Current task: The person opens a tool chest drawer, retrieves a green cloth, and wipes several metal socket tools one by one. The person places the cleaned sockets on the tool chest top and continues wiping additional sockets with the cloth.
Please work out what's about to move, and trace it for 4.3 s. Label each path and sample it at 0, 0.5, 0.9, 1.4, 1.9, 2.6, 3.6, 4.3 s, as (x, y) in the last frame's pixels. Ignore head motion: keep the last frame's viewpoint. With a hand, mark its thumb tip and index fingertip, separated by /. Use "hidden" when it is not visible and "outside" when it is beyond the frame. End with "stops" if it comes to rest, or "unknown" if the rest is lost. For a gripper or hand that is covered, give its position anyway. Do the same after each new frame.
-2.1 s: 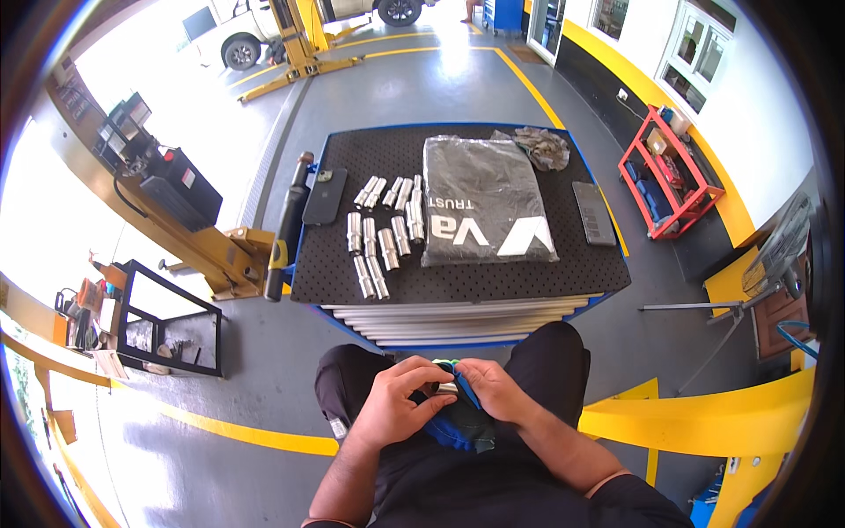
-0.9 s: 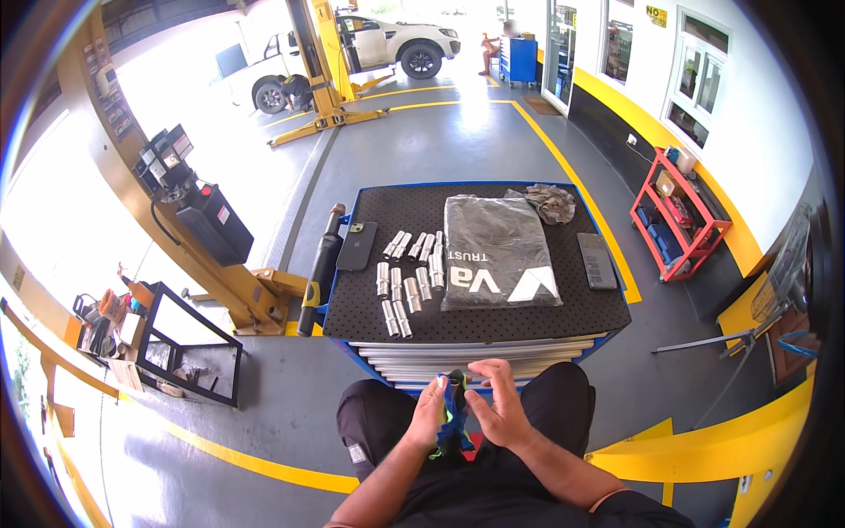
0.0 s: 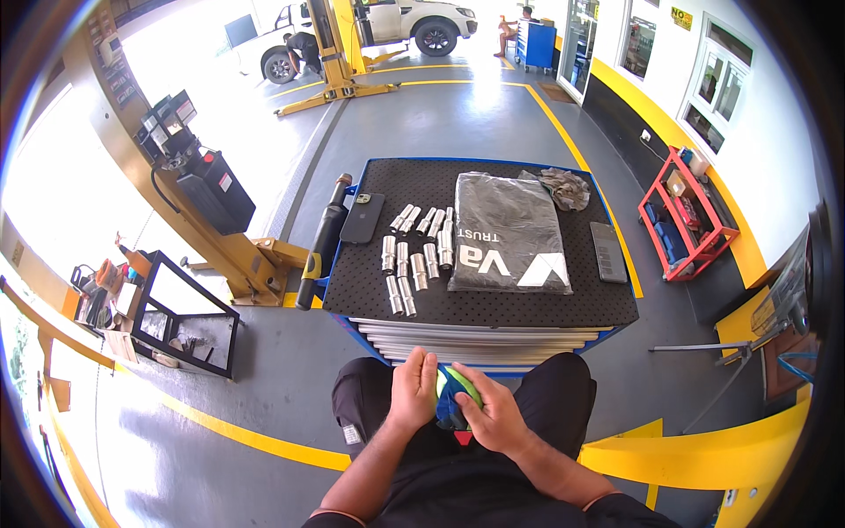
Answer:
green and blue cloth: (454, 397) (475, 398) (476, 406) (474, 375) (492, 387) (548, 312) (541, 284) (540, 283)
large chrome socket: hidden hidden hidden (444, 355) (471, 370) (363, 273) (440, 178) (440, 182)
slim chrome socket: (401, 216) (401, 216) (401, 216) (401, 216) (401, 216) (401, 216) hidden (387, 227)
left hand: (431, 355)/(425, 373) (457, 384)/(451, 392) (456, 387)/(449, 394) (446, 363)/(447, 341) (464, 381)/(463, 366) (367, 295)/(360, 292) (438, 192)/(427, 181) (404, 211)/(400, 208)
right hand: (455, 400)/(457, 372) (476, 376)/(469, 374) (477, 385)/(473, 382) (469, 391)/(483, 354) (519, 358)/(493, 356) (567, 317)/(563, 283) (554, 290)/(554, 267) (555, 291)/(555, 268)

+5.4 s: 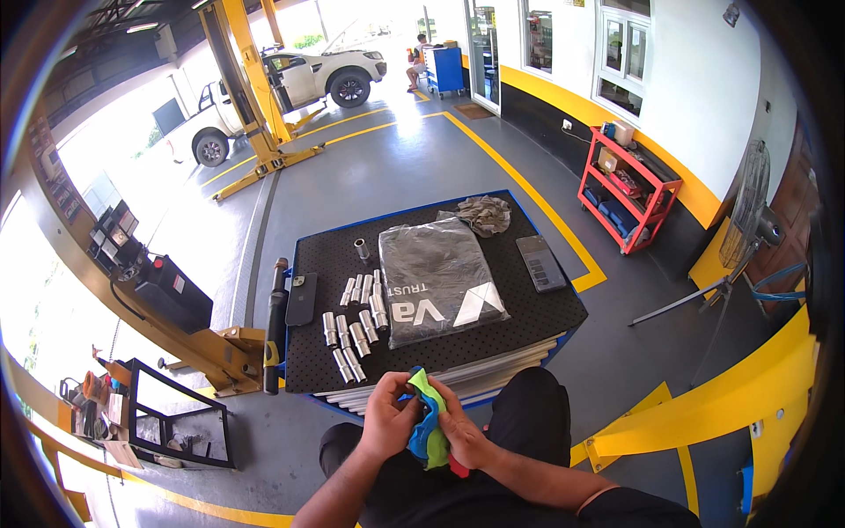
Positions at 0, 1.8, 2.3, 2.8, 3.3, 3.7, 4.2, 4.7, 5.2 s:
green and blue cloth: (428, 420) (456, 437) (456, 433) (426, 435) (413, 440) (433, 430) (458, 433) (454, 450) (440, 461)
left hand: (419, 399)/(415, 380) (447, 411)/(438, 415) (440, 408)/(432, 416) (411, 406)/(422, 419) (395, 418)/(395, 416) (419, 430)/(409, 427) (436, 431)/(427, 438) (406, 424)/(404, 436) (424, 427)/(414, 436)
right hand: (438, 412)/(427, 382) (459, 437)/(454, 422) (455, 431)/(458, 419) (426, 435)/(435, 422) (429, 440)/(422, 421) (436, 423)/(430, 415) (463, 419)/(457, 423) (509, 408)/(449, 426) (432, 456)/(441, 440)

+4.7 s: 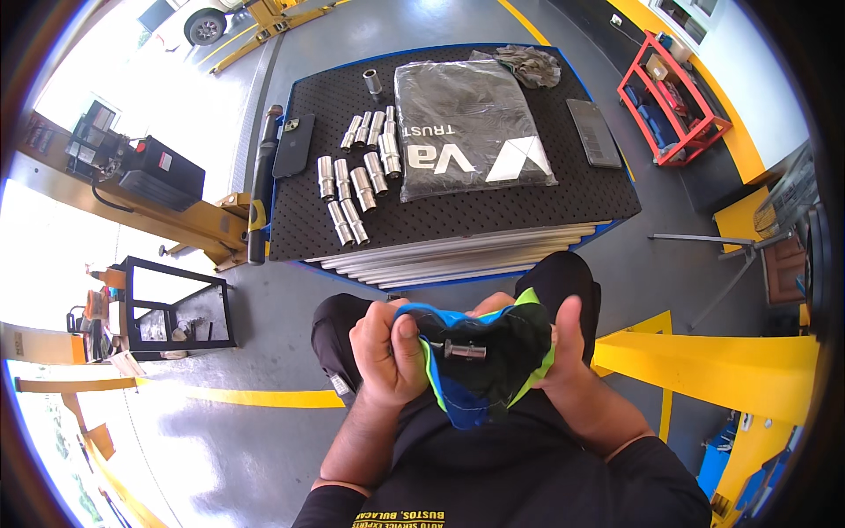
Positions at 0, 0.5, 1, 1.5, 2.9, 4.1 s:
green and blue cloth: (478, 359) (455, 368) (445, 356) (440, 365) (459, 345) (522, 217)
slim chrome socket: (465, 351) (451, 344) (438, 338) (427, 332) hidden hidden
left hand: (415, 315)/(410, 330) (438, 318)/(423, 329) (448, 335)/(445, 326) (385, 291)/(426, 306) (435, 323)/(439, 300) (466, 337)/(453, 336)
right hand: (560, 310)/(473, 321) (445, 359)/(458, 337) (449, 364)/(465, 351) (448, 360)/(470, 347) (479, 302)/(462, 297) (529, 210)/(530, 195)

